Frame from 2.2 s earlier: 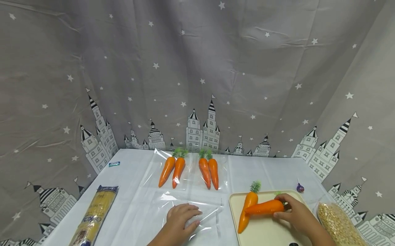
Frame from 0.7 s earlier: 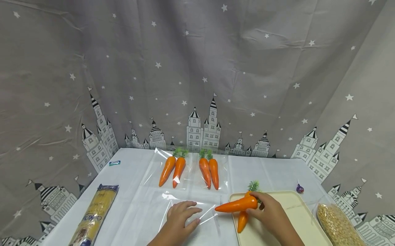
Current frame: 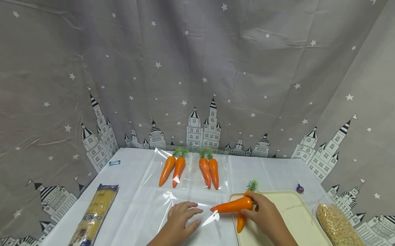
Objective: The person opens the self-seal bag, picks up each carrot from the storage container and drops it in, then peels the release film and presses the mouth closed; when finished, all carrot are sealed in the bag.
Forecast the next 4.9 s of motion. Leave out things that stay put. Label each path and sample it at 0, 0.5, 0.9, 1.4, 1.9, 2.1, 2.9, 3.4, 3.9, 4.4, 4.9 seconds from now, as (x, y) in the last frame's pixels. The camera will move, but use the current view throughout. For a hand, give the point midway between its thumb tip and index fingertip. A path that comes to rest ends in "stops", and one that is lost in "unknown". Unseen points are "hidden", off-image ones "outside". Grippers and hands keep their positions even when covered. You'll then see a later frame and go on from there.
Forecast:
orange toy carrot: (235, 206) (225, 212) (216, 215) (211, 221) (204, 228) (201, 233) (195, 242) (194, 244) outside outside (204, 240)
right hand: (235, 201) (223, 207) (214, 211) (213, 215) (205, 224) (203, 228) (195, 241) (193, 245) outside (195, 245) (211, 231)

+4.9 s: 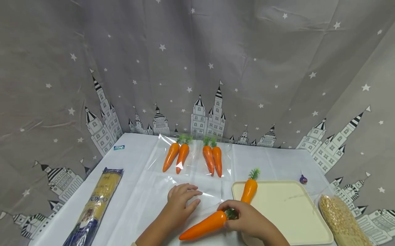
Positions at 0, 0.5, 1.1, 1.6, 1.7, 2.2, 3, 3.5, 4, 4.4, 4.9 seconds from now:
orange toy carrot: (206, 226) (238, 199) (251, 194) (241, 201) (239, 203) (228, 205) (218, 206) (212, 209) (209, 211) (208, 214) (208, 216)
left hand: (194, 197) (194, 198) (196, 200) (197, 201) (197, 201) (198, 202) stops
right hand: (213, 217) (243, 196) (256, 191) (246, 198) (244, 199) (233, 201) (221, 202) (213, 204) (209, 208) (212, 215) (214, 214)

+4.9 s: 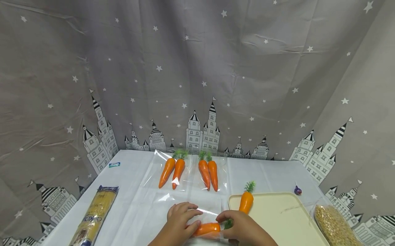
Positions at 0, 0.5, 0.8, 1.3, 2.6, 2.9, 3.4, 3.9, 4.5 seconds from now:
orange toy carrot: (246, 204) (244, 211) (245, 209) (245, 210) (250, 210) (255, 206) (250, 204) (236, 208) (222, 212)
right hand: (211, 228) (231, 206) (242, 194) (240, 195) (249, 202) (254, 200) (251, 202) (237, 205) (224, 208)

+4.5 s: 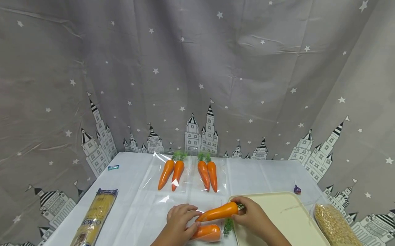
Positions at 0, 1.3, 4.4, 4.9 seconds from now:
orange toy carrot: (206, 233) (206, 233) (206, 233) (210, 226)
orange toy carrot: (220, 213) (208, 217) (203, 219) (207, 214)
clear self-seal plastic bag: (187, 223) (187, 223) (192, 224) (202, 221)
left hand: (196, 219) (196, 219) (199, 201) (193, 194)
right hand: (223, 209) (208, 215) unknown

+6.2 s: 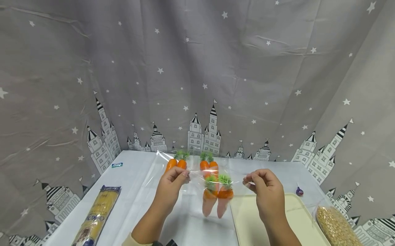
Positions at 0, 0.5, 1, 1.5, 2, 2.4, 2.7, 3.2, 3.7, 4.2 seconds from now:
orange toy carrot: (223, 201) (222, 206) (220, 207) (219, 207) (217, 206) (217, 206) (215, 206) (216, 217) (215, 217) (215, 214)
orange toy carrot: (209, 200) (208, 204) (205, 205) (203, 206) (202, 205) (201, 205) stops
clear self-seal plastic bag: (215, 196) (213, 198) (212, 198) (211, 197) (211, 196) (210, 197) (209, 196) (207, 196) stops
right hand: (244, 175) (240, 174) (237, 175) (237, 174) (237, 174) (237, 170) (232, 166) (189, 174) (183, 170) (184, 170)

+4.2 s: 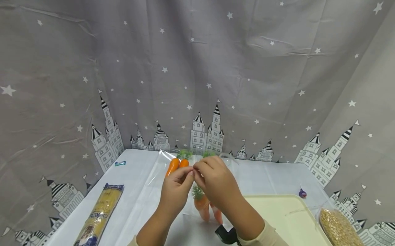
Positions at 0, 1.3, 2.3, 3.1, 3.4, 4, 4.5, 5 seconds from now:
orange toy carrot: (217, 214) (216, 211) (216, 207) (216, 207) (215, 208) (212, 207) stops
thin clear release film strip: hidden hidden (205, 168) (217, 167) (228, 163) (246, 161) (259, 163) (270, 167)
left hand: (189, 170) (191, 173) (189, 172) (182, 171) (180, 169) (178, 167) (176, 167) (175, 168)
right hand: (187, 169) (191, 169) (203, 160) (231, 153) (246, 150) (268, 148) (286, 152) (300, 158)

